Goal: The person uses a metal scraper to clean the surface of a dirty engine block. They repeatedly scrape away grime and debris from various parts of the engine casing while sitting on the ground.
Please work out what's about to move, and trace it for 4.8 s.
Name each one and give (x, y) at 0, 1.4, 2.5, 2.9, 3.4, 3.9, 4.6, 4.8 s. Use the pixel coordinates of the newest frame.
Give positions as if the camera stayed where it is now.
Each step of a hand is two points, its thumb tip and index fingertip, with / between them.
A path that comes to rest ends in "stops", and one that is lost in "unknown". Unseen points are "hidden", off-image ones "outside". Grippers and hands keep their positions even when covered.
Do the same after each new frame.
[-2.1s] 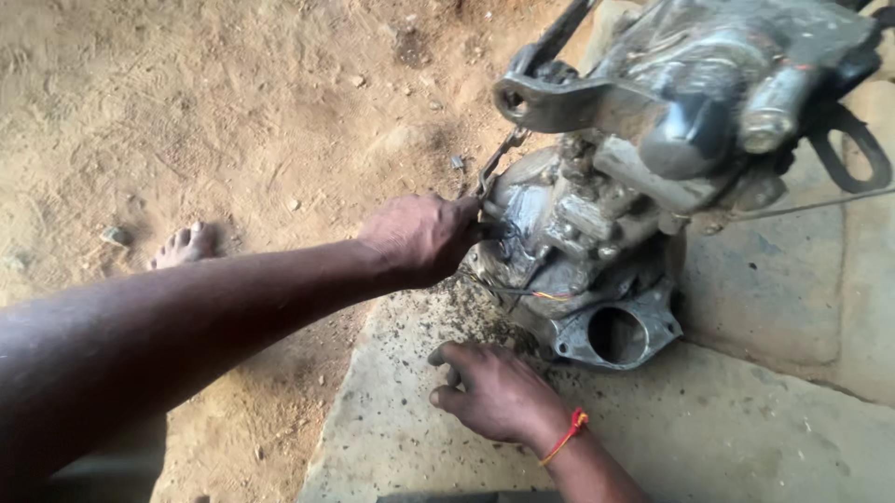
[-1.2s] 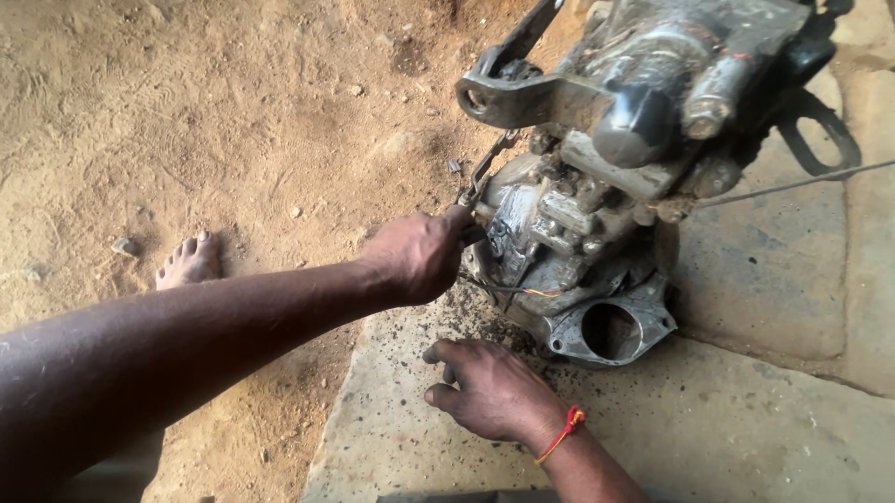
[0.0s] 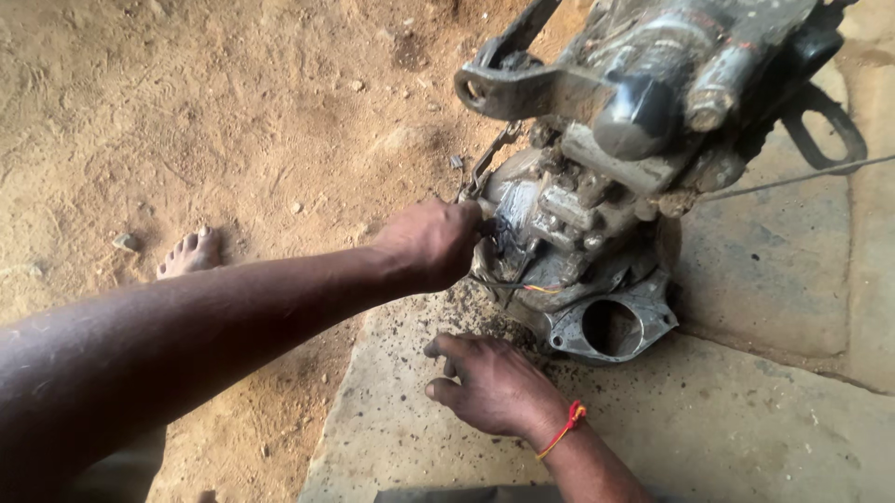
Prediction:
flat metal scraper blade: (488, 226) (444, 261) (395, 375) (616, 412) (496, 341) (541, 421) (497, 384) (483, 322)
left hand: (470, 220)/(481, 230) (458, 267)/(452, 269) (301, 337)/(327, 295) (293, 340)/(323, 297) (296, 343)/(323, 293) (295, 335)/(317, 286) (301, 335)/(322, 292) (301, 338)/(321, 296)
right hand: (429, 390)/(437, 353) (425, 389)/(436, 355) (405, 385)/(413, 358) (630, 432)/(635, 389) (510, 365)/(519, 363) (560, 448)/(562, 417) (511, 404)/(515, 370) (491, 355)/(495, 322)

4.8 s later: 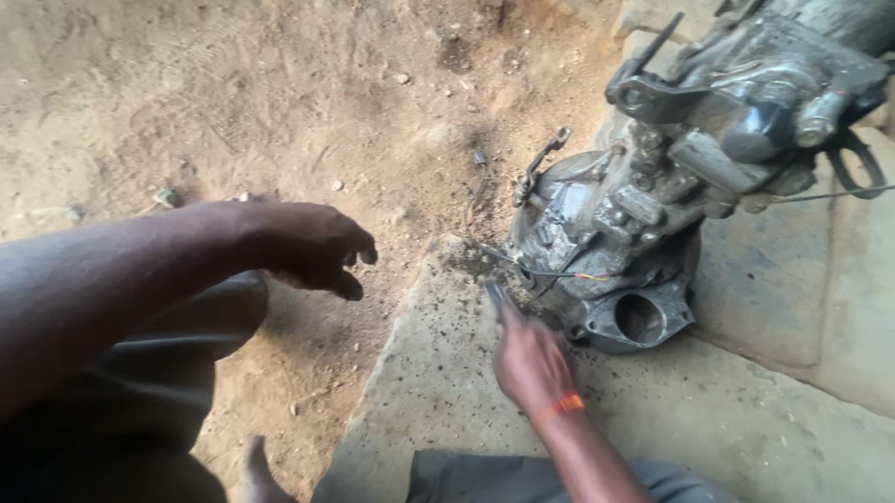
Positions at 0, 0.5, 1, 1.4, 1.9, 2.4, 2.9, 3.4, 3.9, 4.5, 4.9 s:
flat metal scraper blade: (501, 306) (480, 312) (478, 320) (476, 282) (453, 292) (560, 341) (500, 289) (516, 338) (516, 369) (473, 297) (458, 279)
right hand: (506, 335)/(510, 307) (497, 335)/(496, 310) (483, 347)/(487, 317) (482, 313)/(485, 280) (466, 316)/(468, 291) (571, 364)/(578, 341) (501, 318)/(514, 293) (504, 357)/(509, 352) (508, 363)/(520, 369) (459, 301)/(465, 297) (449, 290)/(455, 284)

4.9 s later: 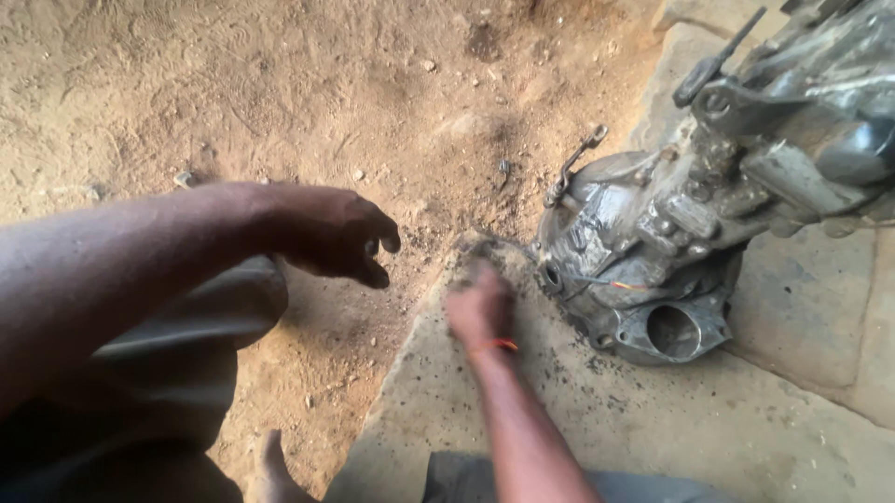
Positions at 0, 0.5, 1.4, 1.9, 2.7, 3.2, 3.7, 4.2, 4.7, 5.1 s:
flat metal scraper blade: (473, 274) (464, 304) (480, 280) (462, 306) (475, 261) (482, 265) (479, 270) (478, 267) (487, 267) (462, 285)
left hand: (384, 287)/(392, 251) (382, 285)/(391, 252) (468, 282)/(448, 292) (478, 237)/(462, 254) (446, 314)/(481, 244) (429, 328)/(472, 262) (392, 334)/(436, 286) (375, 316)/(440, 290) (434, 353)/(470, 334) (434, 363)/(468, 343)
right hand: (463, 285)/(469, 279) (452, 322)/(461, 315) (477, 303)/(480, 278) (457, 333)/(450, 299) (477, 288)/(484, 284) (481, 297)/(484, 300) (476, 299)/(483, 299) (477, 297)/(484, 282) (480, 296)/(492, 280) (464, 310)/(465, 305)

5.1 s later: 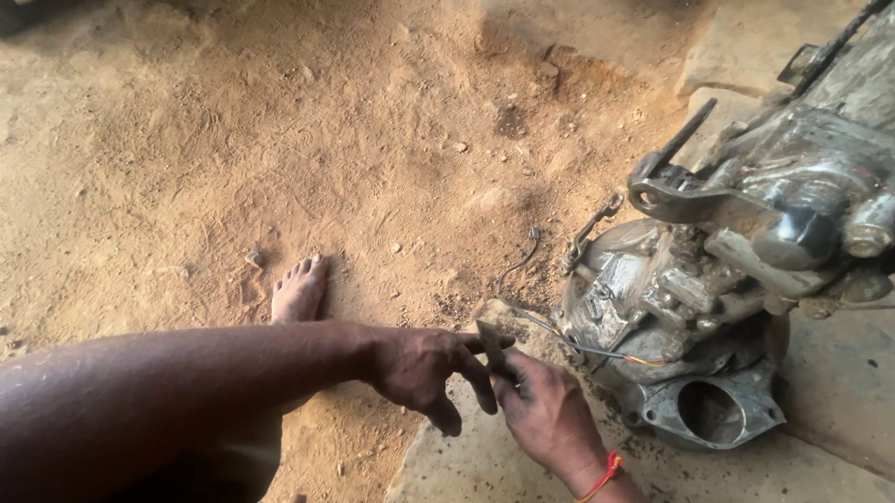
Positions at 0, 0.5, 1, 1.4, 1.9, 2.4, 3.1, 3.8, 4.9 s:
flat metal scraper blade: (494, 352) (498, 343) (490, 348) (492, 345) (484, 378) (471, 384) (470, 370) (478, 364) (480, 366)
left hand: (456, 437)/(496, 415) (415, 416)/(472, 389) (391, 375)/(454, 356) (385, 372)/(448, 353) (403, 371)/(423, 355) (451, 385)/(434, 386) (439, 382)/(421, 383) (444, 387)/(432, 380) (452, 380)/(434, 382)
right hand: (495, 379)/(498, 373) (495, 373)/(500, 362) (494, 375)/(503, 368) (495, 375)/(503, 369) (497, 398)/(507, 401) (481, 401)/(492, 398) (487, 374)/(493, 376) (501, 355)/(506, 366) (490, 378)/(499, 359)

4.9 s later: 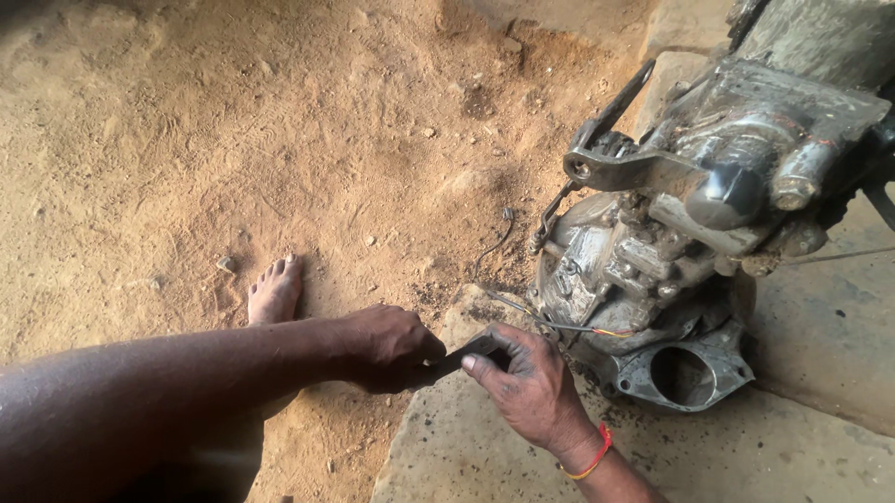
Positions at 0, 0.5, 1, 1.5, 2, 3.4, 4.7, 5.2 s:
flat metal scraper blade: (459, 358) (457, 358) (461, 348) (457, 285) (486, 284) (519, 292) (534, 274) (530, 279)
left hand: (434, 373)/(417, 376) (437, 372)/(420, 379) (444, 362)/(427, 372) (440, 303)/(435, 310) (495, 281)/(450, 308) (502, 304)/(509, 301) (519, 292)/(541, 276) (517, 296)/(534, 282)
right hand: (466, 369)/(474, 349) (464, 367)/(475, 343) (474, 341)/(486, 312) (470, 377)/(466, 355) (457, 442)/(452, 403) (437, 474)/(446, 451) (448, 466)/(452, 465) (446, 467)/(450, 462)

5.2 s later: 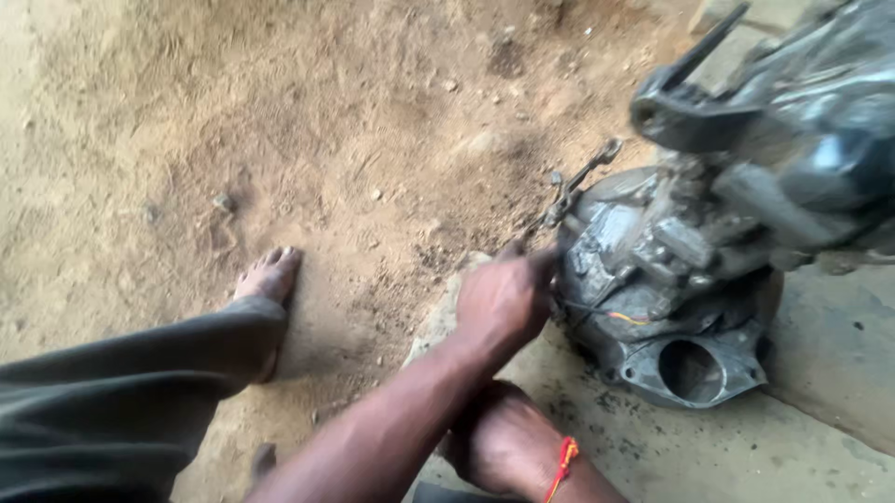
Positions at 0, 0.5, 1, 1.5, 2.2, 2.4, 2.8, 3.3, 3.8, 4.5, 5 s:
flat metal scraper blade: (554, 251) (537, 258) (541, 261) (545, 264) (552, 247) (533, 274) (540, 278) (535, 291) (550, 240) (554, 244) (545, 235)
left hand: (539, 267)/(557, 255) (523, 280)/(544, 268) (548, 262)/(547, 269) (529, 293)/(549, 260) (555, 246)/(559, 243) (533, 271)/(540, 261) (536, 275)/(542, 264) (530, 299)/(540, 288) (506, 268)/(533, 241) (541, 253)/(542, 254) (523, 244)/(535, 235)
right hand: (445, 434)/(447, 429) (443, 442)/(447, 428) (444, 432)/(455, 433) (453, 437)/(443, 423) (445, 446)/(458, 425) (442, 445)/(448, 417) (444, 448)/(450, 421) (448, 454)/(455, 432) (442, 443)/(450, 417) (447, 447)/(458, 426) (444, 440)/(443, 401)

